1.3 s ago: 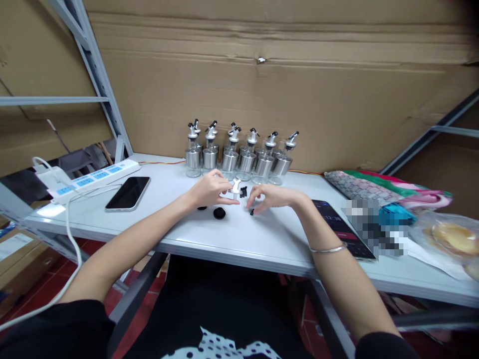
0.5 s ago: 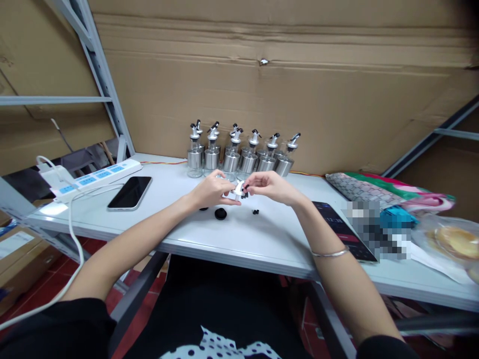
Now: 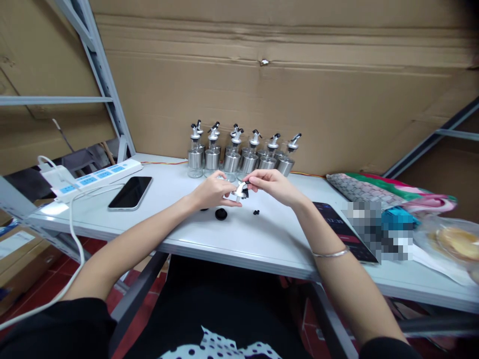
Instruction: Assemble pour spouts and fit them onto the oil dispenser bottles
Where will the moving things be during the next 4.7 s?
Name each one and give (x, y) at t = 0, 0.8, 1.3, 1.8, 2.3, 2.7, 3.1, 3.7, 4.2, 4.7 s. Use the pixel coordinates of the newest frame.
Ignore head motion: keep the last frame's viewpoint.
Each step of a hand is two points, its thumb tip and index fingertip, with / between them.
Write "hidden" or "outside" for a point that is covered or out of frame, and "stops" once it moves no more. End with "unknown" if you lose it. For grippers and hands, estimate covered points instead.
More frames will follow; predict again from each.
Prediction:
silver pour spout body: (239, 189) (240, 187) (241, 185) (246, 182) (244, 183) (245, 181) (250, 179) (257, 168) (246, 176) (243, 177)
small black spout cap: (246, 182) (248, 179) hidden hidden hidden hidden hidden (266, 160) hidden hidden
round black stopper: (221, 213) (221, 213) (221, 213) (220, 215) (228, 191) (232, 192) (235, 189) (241, 182) stops
left hand: (242, 207)/(231, 199) (244, 203)/(232, 196) (244, 204)/(229, 197) (233, 214)/(219, 210) (228, 178)/(220, 193) (234, 183)/(231, 186) (227, 191)/(238, 184) (233, 187)/(234, 186) (234, 189)/(241, 176) (230, 191)/(243, 175)
right hand: (248, 179)/(242, 182) (246, 172)/(238, 181) (245, 173)/(238, 181) (249, 170)/(244, 178) (248, 171)/(243, 178) (249, 169)/(244, 175) (255, 164)/(251, 172) (265, 156)/(259, 163) (254, 167)/(248, 171) (253, 171)/(245, 172)

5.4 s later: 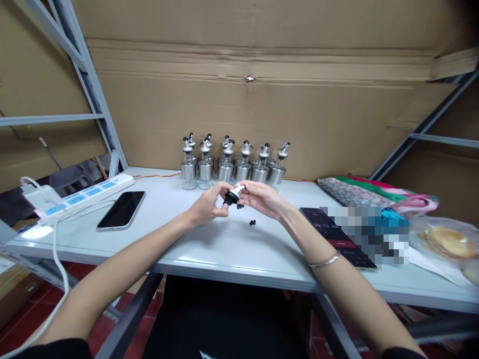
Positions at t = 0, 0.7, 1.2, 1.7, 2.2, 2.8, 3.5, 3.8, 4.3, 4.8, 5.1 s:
left hand: (224, 206)/(231, 191) (224, 201)/(235, 190) (229, 198)/(233, 190) (230, 196)/(233, 187) (230, 201)/(224, 206) (225, 208)/(220, 209) (223, 208)/(219, 208) (226, 204)/(224, 203) (232, 202)/(235, 191) (225, 204)/(237, 199) (225, 207)/(235, 202)
right hand: (245, 185)/(237, 187) (240, 185)/(239, 184) (233, 199)/(231, 191) (234, 197)/(233, 190) (236, 204)/(234, 195) (235, 209)/(237, 200) (233, 209)/(237, 200) (230, 205)/(239, 198) (236, 198)/(237, 194) (249, 204)/(243, 206) (251, 208)/(250, 210)

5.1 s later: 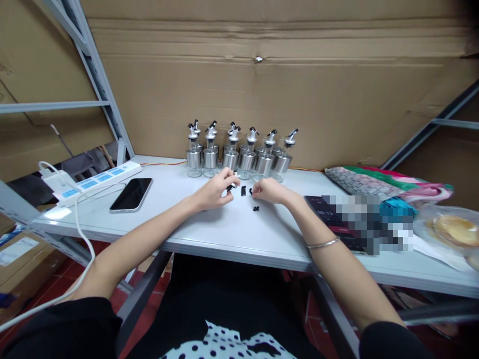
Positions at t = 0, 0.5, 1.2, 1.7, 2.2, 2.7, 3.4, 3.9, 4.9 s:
silver pour spout body: (234, 177) (231, 185) (233, 184) (233, 185) (233, 185) (233, 187) (231, 186) stops
black spout lever: (251, 190) (252, 190) (239, 175) (238, 177) (237, 178) (236, 179) (234, 178) (235, 175) (236, 174)
left hand: (229, 193)/(239, 188) (224, 194)/(232, 188) (230, 196)/(235, 181) (230, 196)/(240, 173) (228, 196)/(238, 173) (228, 197)/(236, 175) (228, 198)/(235, 175) (228, 194)/(235, 170) (230, 192)/(236, 168)
right hand: (255, 196)/(253, 198) (259, 194)/(256, 193) (240, 182)/(247, 179) (239, 183)/(244, 181) (239, 183)/(239, 183) (238, 184)/(239, 185) (235, 183)/(236, 184) (237, 182)/(237, 179) (237, 183)/(230, 184)

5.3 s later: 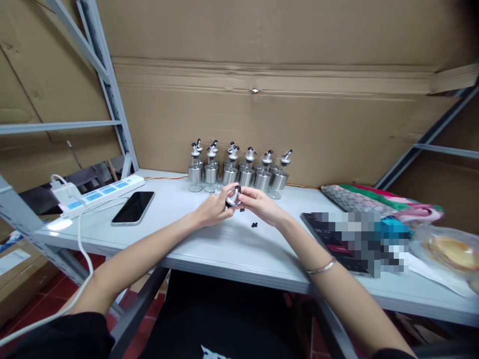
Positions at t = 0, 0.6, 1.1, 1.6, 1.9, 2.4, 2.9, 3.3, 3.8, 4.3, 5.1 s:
silver pour spout body: (234, 197) (243, 189) (265, 186) (267, 182) (269, 181) (273, 180) (276, 179) (272, 180) (265, 179) (251, 171) (247, 182)
round black stopper: (229, 203) (244, 195) hidden hidden hidden hidden hidden hidden (263, 184) (248, 178) (245, 189)
black spout lever: (239, 189) (245, 179) (264, 181) (264, 177) (266, 176) (270, 175) (273, 173) hidden hidden hidden (252, 170)
steel-sleeved glass oil bottle: hidden hidden hidden hidden hidden (242, 159) (249, 135) (235, 145) (240, 219) stops
left hand: (231, 207)/(235, 184) (232, 185)/(238, 172) (242, 151)/(246, 149) (247, 153)/(251, 148) (246, 154)/(249, 147) (246, 145)/(249, 140) (250, 116)/(249, 111) (245, 97)/(245, 100) (252, 193)/(244, 194) (250, 225)/(242, 204) (252, 227)/(247, 220)
right hand: (237, 197)/(230, 196) (245, 184)/(241, 185) (263, 171)/(267, 184) (267, 166)/(267, 179) (271, 165)/(270, 179) (275, 163)/(272, 177) (278, 162)/(275, 176) (274, 164)/(270, 177) (271, 164)/(266, 169) (255, 164)/(254, 155) (249, 178)/(244, 167)

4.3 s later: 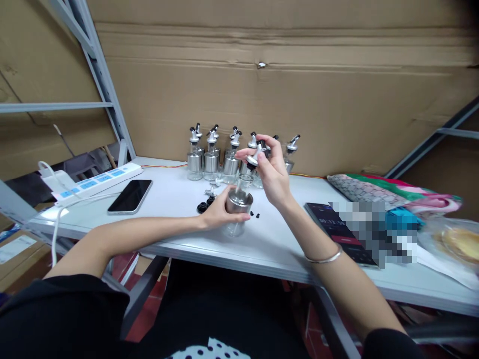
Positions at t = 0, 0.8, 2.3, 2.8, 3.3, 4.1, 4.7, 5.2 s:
silver pour spout body: (254, 158) (250, 170) (287, 149) (273, 154) (265, 151) (257, 146) (252, 143) (252, 143)
round black stopper: (251, 166) (247, 178) (279, 155) hidden hidden hidden hidden hidden
black spout lever: hidden (257, 156) (297, 140) (278, 148) (269, 144) (260, 139) (254, 137) (254, 137)
steel-sleeved glass oil bottle: (238, 206) (241, 209) (257, 178) (264, 181) (258, 177) (249, 172) (248, 167) (248, 167)
left hand: (251, 215)/(243, 193) (254, 218)/(249, 210) (235, 189)/(230, 171) (223, 180)/(224, 173) (222, 184)/(225, 180) (210, 181)/(211, 183) (208, 185)/(211, 182) (214, 182)/(214, 179)
right hand: (259, 149)/(258, 139) (252, 166)/(247, 153) (266, 160)/(283, 135) (265, 163)/(273, 146) (256, 170)/(263, 160) (252, 179)/(247, 173) (248, 188)/(245, 171) (246, 185)/(243, 170)

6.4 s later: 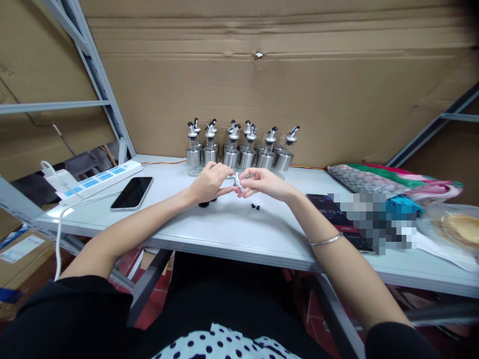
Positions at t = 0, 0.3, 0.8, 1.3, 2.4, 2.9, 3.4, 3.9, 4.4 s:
small black spout cap: (253, 205) (253, 205) (253, 205) (253, 205) (245, 182) (244, 179) (245, 177) (244, 173) hidden
left hand: (238, 190)/(233, 177) (237, 190)/(238, 177) (240, 198)/(230, 186) (238, 198)/(229, 188) (237, 200)/(229, 188) (237, 201)/(230, 189) (238, 200)/(231, 188) (237, 196)/(233, 182) (239, 198)/(232, 186)
right hand: (239, 183)/(238, 183) (238, 188)/(238, 191) (235, 181)/(238, 190) (247, 194)/(260, 198) (246, 188)/(248, 190) (241, 177)/(244, 182) (242, 172)/(242, 174) (242, 166)/(236, 176) (242, 170)/(238, 175)

